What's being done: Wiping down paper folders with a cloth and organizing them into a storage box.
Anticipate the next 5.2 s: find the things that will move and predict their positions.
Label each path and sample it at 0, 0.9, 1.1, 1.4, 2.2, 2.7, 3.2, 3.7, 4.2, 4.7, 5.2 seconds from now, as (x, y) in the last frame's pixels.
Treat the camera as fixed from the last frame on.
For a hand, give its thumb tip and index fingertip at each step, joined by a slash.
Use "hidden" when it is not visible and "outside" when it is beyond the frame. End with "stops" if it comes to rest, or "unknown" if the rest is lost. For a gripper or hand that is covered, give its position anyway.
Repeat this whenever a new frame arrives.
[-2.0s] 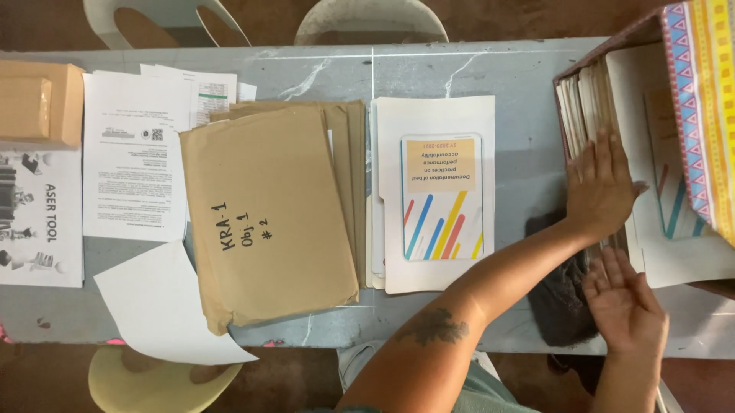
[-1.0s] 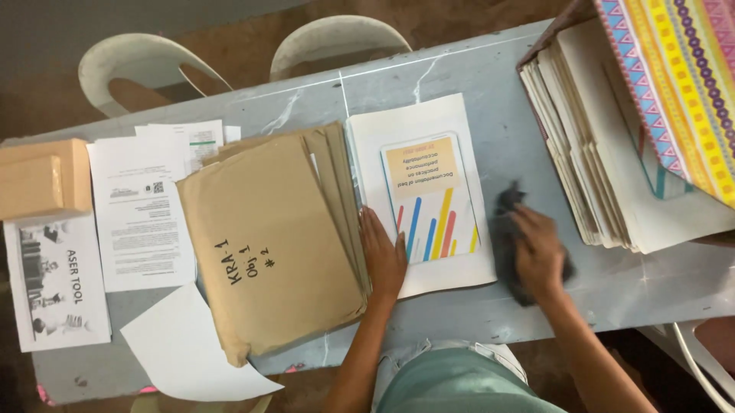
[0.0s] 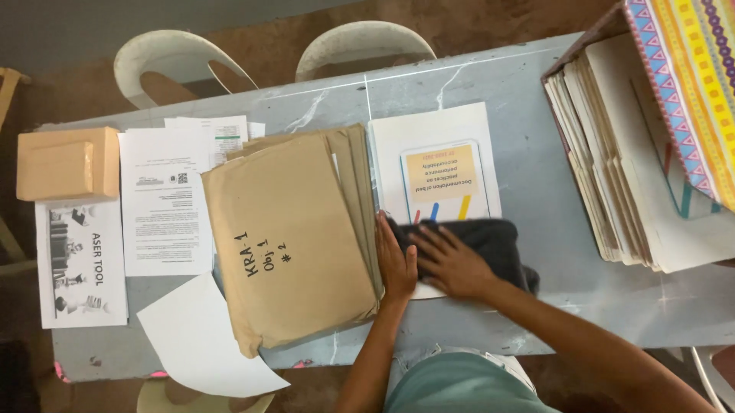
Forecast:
dark cloth: (465, 255) (464, 267) (450, 234) (448, 138) (551, 254) (552, 267) (552, 267) (552, 267) (552, 267) (552, 267) (572, 255)
white folder labeled 'Documentation of best practices': (436, 200) (436, 200) (436, 200) (436, 200) (436, 200) (436, 200) (436, 200) (435, 203) (441, 198) (450, 212) (448, 202)
left hand: (413, 248)/(384, 218) (410, 245)/(383, 215) (413, 243)/(384, 214) (422, 237)/(393, 212) (422, 238)/(393, 213) (422, 238)/(394, 214) (421, 238)/(395, 214) (422, 241)/(394, 215) (413, 236)/(385, 209) (385, 238)/(372, 191) (407, 235)/(391, 205)
right hand: (423, 275)/(410, 249) (425, 285)/(414, 256) (415, 251)/(404, 221) (412, 138)/(420, 109) (529, 223)/(541, 194) (478, 205)/(486, 192) (484, 165)/(488, 148) (481, 127)/(478, 108) (477, 208)/(477, 191) (497, 209)/(472, 209) (547, 260)/(542, 229)

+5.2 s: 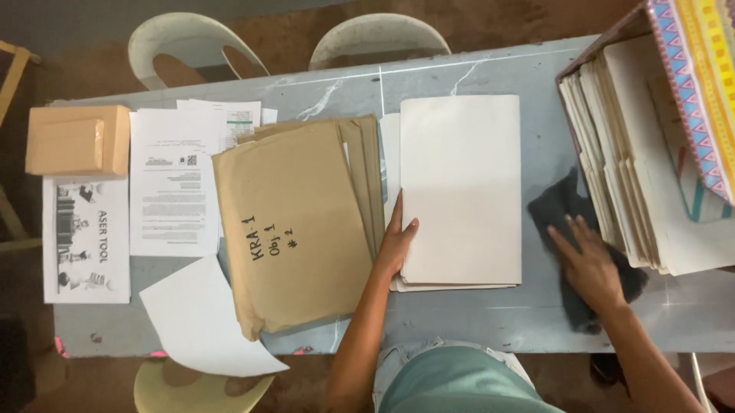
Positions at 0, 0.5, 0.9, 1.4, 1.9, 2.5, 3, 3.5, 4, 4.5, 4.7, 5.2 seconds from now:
dark cloth: (583, 247) (455, 179) (441, 160) (425, 160) (523, 151) (516, 204) (434, 138) (514, 274) (586, 260) stops
white folder labeled 'Documentation of best practices': (461, 192) (456, 186) (460, 187) (454, 185) (457, 186) (458, 186) (458, 189) (455, 186) (549, 146) (469, 236) (479, 233) (636, 200)
left hand: (417, 223)/(403, 193) (403, 208)/(396, 190) (386, 202)/(394, 191) (411, 216)/(393, 195) (413, 219)/(396, 193) (410, 216)/(398, 191) (394, 214)/(395, 195) (416, 217)/(395, 194) (467, 244)/(499, 208) (414, 278)/(415, 266) (440, 291)/(435, 276) (569, 206)/(565, 173)
right hand: (555, 257)/(552, 225) (430, 203)/(420, 175) (414, 190)/(403, 164) (399, 179)/(389, 152) (495, 159)/(513, 131) (489, 210)/(498, 179) (408, 157)/(406, 128) (488, 286)/(487, 256) (630, 201)/(557, 190) (547, 262)/(537, 257) (560, 272)/(551, 269) (648, 307)/(640, 286)

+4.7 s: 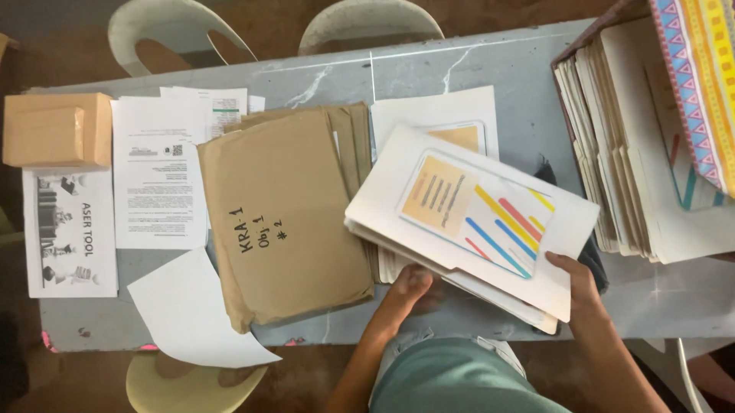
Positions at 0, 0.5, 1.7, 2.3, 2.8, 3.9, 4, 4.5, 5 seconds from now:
dark cloth: (588, 250) (588, 250) (588, 250) (588, 250) (547, 235) (411, 200) (409, 200) (472, 122) (461, 242)
white folder labeled 'Documentation of best practices': (473, 224) (631, 191) (680, 149) (673, 151) stops
left hand: (432, 284)/(428, 268) (563, 196)/(561, 161) (639, 134)/(587, 117) (660, 136)/(609, 100) (598, 137)/(589, 94) (428, 242)/(392, 211) (431, 245)/(394, 211) (428, 238)/(401, 206) (427, 240)/(404, 205)
right hand: (555, 261)/(546, 258) (641, 298)/(633, 277) (652, 247)/(621, 236) (654, 236)/(610, 219) (521, 249)/(536, 216) (394, 222)/(382, 196) (393, 222)/(381, 195) (446, 137)/(465, 104) (439, 257)/(445, 223)

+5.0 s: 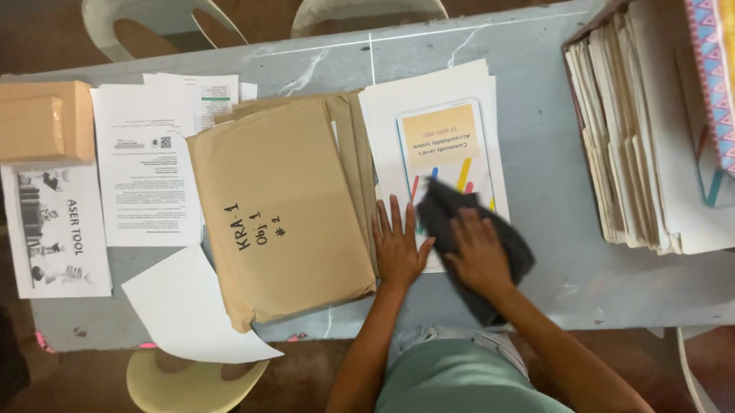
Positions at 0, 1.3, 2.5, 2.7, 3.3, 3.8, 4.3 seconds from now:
dark cloth: (474, 247) (566, 215) (544, 161) (415, 237) (412, 205) (531, 220) hidden
white folder labeled 'Community Level's Accountability system': (436, 169) (424, 174) (453, 196) (467, 188) (467, 189) (468, 186) (521, 197)
left hand: (437, 242)/(413, 206) (453, 275)/(437, 224) (404, 242)/(394, 230) (374, 248)/(390, 237) (397, 242)/(391, 228) (406, 240)/(393, 225) (474, 297)/(510, 292)
right hand: (448, 258)/(454, 223) (497, 213)/(476, 189) (508, 174)/(526, 137) (402, 254)/(389, 224) (392, 217)/(384, 186) (496, 224)/(516, 193) (644, 219)/(562, 202)

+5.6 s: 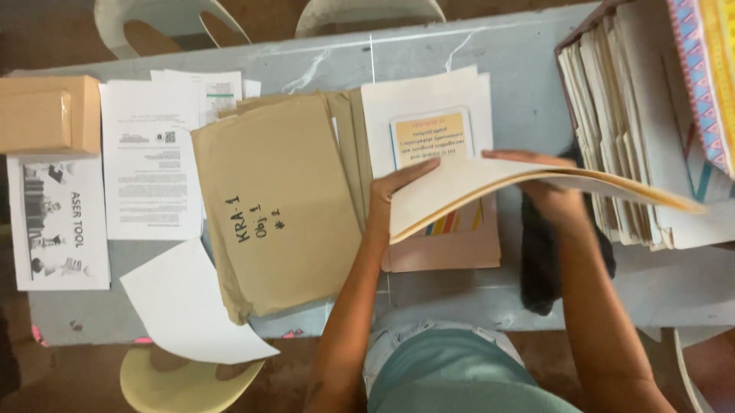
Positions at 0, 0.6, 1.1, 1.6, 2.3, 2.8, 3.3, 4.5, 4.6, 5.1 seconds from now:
dark cloth: (551, 247) (551, 247) (551, 247) (551, 247) (551, 247) (551, 247) (551, 247) (418, 106) (412, 131) (411, 159)
white folder labeled 'Community Level's Accountability system': (523, 184) (554, 181) (571, 201) (692, 129) (686, 137) (678, 135) (662, 137) stops
left hand: (435, 187)/(434, 160) (496, 220)/(492, 193) (524, 251)/(524, 214) (658, 170)/(656, 176) (658, 142)/(635, 89) (646, 145)/(639, 89) (649, 152)/(644, 99) (431, 260)/(408, 230) (433, 263)/(411, 231) (440, 266)/(427, 232)
right hand: (511, 166)/(502, 157) (604, 228)/(600, 224) (620, 252)/(617, 238) (723, 255)/(664, 210) (655, 226)/(605, 209) (662, 220)/(653, 214) (671, 222)/(660, 216) (387, 135)/(376, 112) (387, 160)/(373, 139) (389, 189)/(374, 166)

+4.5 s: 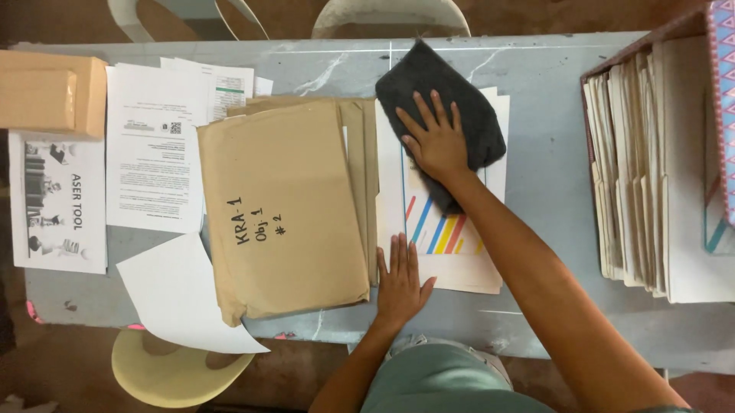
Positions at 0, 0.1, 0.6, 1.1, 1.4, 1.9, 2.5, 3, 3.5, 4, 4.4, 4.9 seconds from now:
dark cloth: (442, 120) (433, 147) (428, 176) (486, 199) (504, 272) (554, 271) (554, 271) (549, 264) (491, 163) (406, 187) (431, 154) (412, 247)
white folder labeled 'List of Awards': (439, 193) (439, 193) (439, 193) (439, 193) (439, 193) (438, 195) (515, 215) (447, 195) (439, 193) (447, 197) (448, 192) (450, 191)
left hand: (436, 277)/(416, 244) (437, 280)/(419, 246) (445, 283)/(435, 248) (443, 279)/(436, 245) (442, 281)/(435, 246) (442, 283)/(433, 246) (437, 282)/(428, 264) (401, 252)/(401, 244) (398, 250)/(396, 243) (400, 249)/(396, 241) (398, 248)/(395, 241) (360, 252)/(384, 233)
right hand: (404, 142)/(396, 117) (402, 169)/(389, 145) (400, 198)/(387, 173) (451, 204)/(455, 176) (473, 279)/(472, 252) (492, 207)/(497, 198) (596, 290)/(555, 226) (546, 267)/(561, 234) (460, 180)/(465, 150) (384, 204)/(374, 177) (410, 172)/(403, 145) (398, 271)/(383, 255)

